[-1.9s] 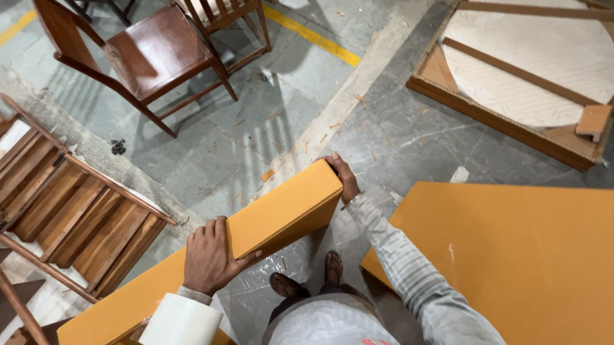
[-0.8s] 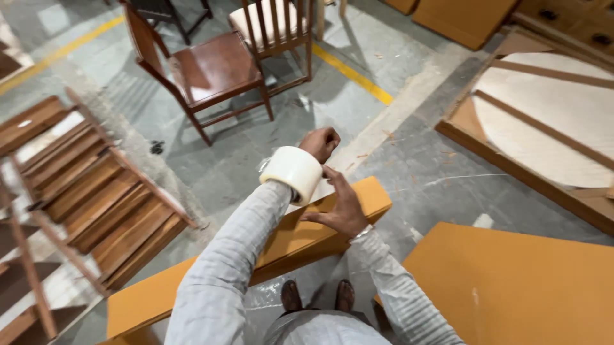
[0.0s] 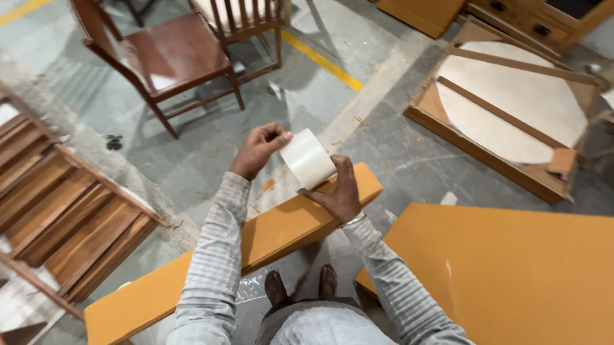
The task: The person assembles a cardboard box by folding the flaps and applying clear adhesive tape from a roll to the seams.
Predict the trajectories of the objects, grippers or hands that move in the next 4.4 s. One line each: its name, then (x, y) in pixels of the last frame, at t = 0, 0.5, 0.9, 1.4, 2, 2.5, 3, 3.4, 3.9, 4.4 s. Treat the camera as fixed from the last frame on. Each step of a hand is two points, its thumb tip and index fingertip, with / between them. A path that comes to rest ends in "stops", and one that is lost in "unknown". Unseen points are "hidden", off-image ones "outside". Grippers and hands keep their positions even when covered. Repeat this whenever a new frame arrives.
narrow orange cardboard box: (249, 247) (253, 241) (253, 241) (255, 247) (243, 236) (264, 225) (286, 232) (302, 243) (292, 237) (291, 248)
clear packing tape roll: (308, 159) (363, 245) (364, 244) (361, 243) (349, 227) (347, 251) (350, 285) (370, 248) (335, 232) (346, 239)
left hand: (292, 138)/(287, 145) (309, 149)/(305, 154) (326, 173)/(307, 168) (338, 185)/(343, 184) (359, 198)/(357, 186) (354, 223)/(348, 218) (363, 222)/(359, 222) (358, 186)/(364, 168) (326, 167)/(331, 173) (322, 192)/(327, 202)
right hand: (302, 191)/(328, 159) (358, 244)/(369, 203) (364, 239)/(373, 213) (359, 231)/(369, 210) (352, 218)/(361, 202) (350, 227)/(347, 220) (352, 273)/(345, 269) (383, 238)/(383, 227) (342, 217)/(347, 213) (362, 219)/(363, 215)

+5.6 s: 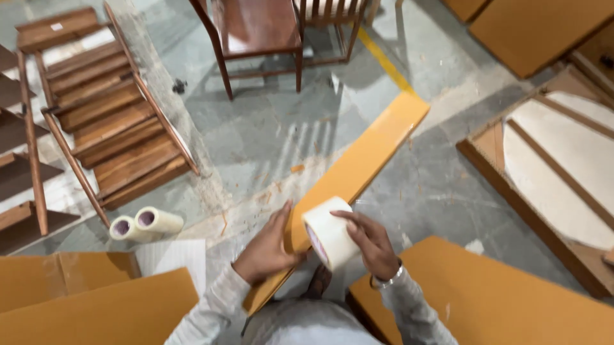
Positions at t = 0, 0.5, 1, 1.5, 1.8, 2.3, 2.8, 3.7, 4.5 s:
narrow orange cardboard box: (341, 184) (332, 199) (332, 199) (330, 194) (341, 175) (342, 171) (346, 163) (352, 171) (365, 187)
clear packing tape roll: (332, 232) (300, 265) (323, 284) (316, 280) (312, 254) (310, 257) (314, 250) (304, 240) (312, 273)
left hand: (307, 252)/(287, 199) (287, 222)/(280, 225) (270, 212)/(259, 214) (272, 227)/(284, 210) (280, 200)/(290, 189) (325, 233)/(325, 221) (317, 224)/(313, 224) (300, 186)/(300, 185) (355, 218)/(352, 174)
right hand: (353, 227)/(337, 217) (302, 280)/(303, 223) (313, 281)/(320, 242) (313, 270)/(320, 243) (315, 249)/(328, 226) (315, 241)/(323, 224) (313, 244)/(313, 239) (315, 230)/(323, 224) (322, 263)/(327, 257)

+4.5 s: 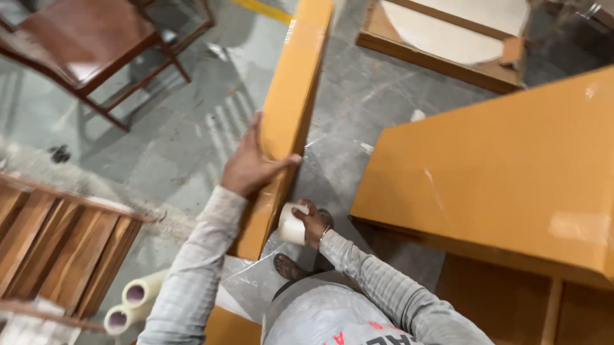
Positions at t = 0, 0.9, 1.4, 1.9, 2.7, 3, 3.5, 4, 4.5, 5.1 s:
narrow orange cardboard box: (286, 125) (474, 111) (304, 226) stops
clear packing tape roll: (294, 223) (394, 256) (403, 219) (296, 214) outside outside outside outside outside outside
orange cardboard box with long flaps: (230, 331) (230, 331) (230, 331) (230, 331) (230, 331) (230, 331) outside outside outside outside
left hand: (281, 152)/(254, 117) (484, 146)/(472, 99) (418, 195)/(404, 187) (271, 223)/(270, 222) outside outside outside outside outside outside
right hand: (294, 210)/(296, 202) (394, 249)/(397, 239) (398, 223)/(405, 199) (302, 236)/(307, 180) outside outside outside outside outside outside

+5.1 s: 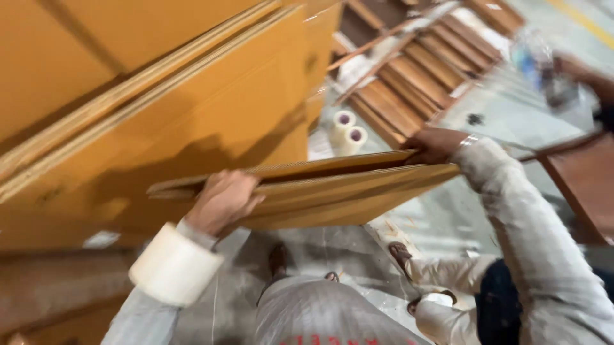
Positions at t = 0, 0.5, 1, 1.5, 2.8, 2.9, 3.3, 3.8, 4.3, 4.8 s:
clear packing tape roll: (176, 265) (142, 238) (122, 271) (152, 297) (188, 225) (194, 205) (220, 197) (250, 147) (235, 211) (263, 241)
orange cardboard box with long flaps: (312, 192) (318, 194) (314, 196) (357, 205) (329, 187) (336, 186) (336, 188) (333, 191) (340, 201) (338, 200)
left hand: (264, 195)/(253, 189) (251, 210)/(252, 202) (207, 200)/(205, 185) (242, 215)/(235, 201) (295, 195)/(275, 189) (296, 184)/(276, 184) (309, 180)/(299, 172) (339, 167)/(333, 165) (342, 188)/(350, 177) (358, 222)/(372, 183)
right hand: (407, 161)/(405, 156) (425, 167)/(429, 163) (445, 181)/(444, 181) (466, 187)/(463, 181) (461, 188)/(463, 177) (488, 188)/(494, 182) (369, 211)/(393, 173) (369, 216)/(390, 177) (367, 222)/(387, 184) (373, 228)/(387, 220)

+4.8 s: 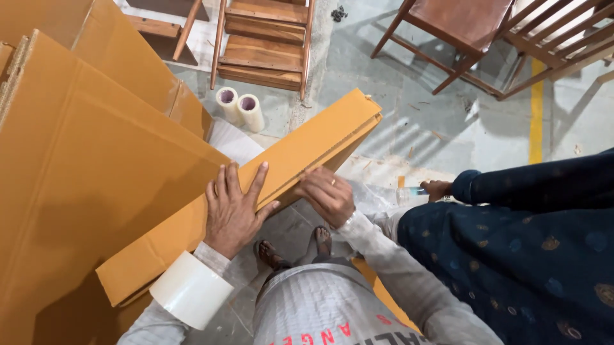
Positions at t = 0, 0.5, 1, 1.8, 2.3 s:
clear packing tape roll: (191, 289) (192, 286) (249, 233) (299, 134) (341, 119)
orange cardboard box with long flaps: (245, 196) (246, 198) (242, 211) (271, 224) (284, 222)
left hand: (276, 202)/(263, 162) (283, 203)/(265, 160) (336, 165)/(311, 136) (341, 87)/(343, 83) (315, 104)/(311, 94)
right hand: (298, 195)/(304, 180) (306, 138)/(307, 116) (315, 132)/(307, 111) (318, 180)/(328, 131) (333, 151)/(367, 119)

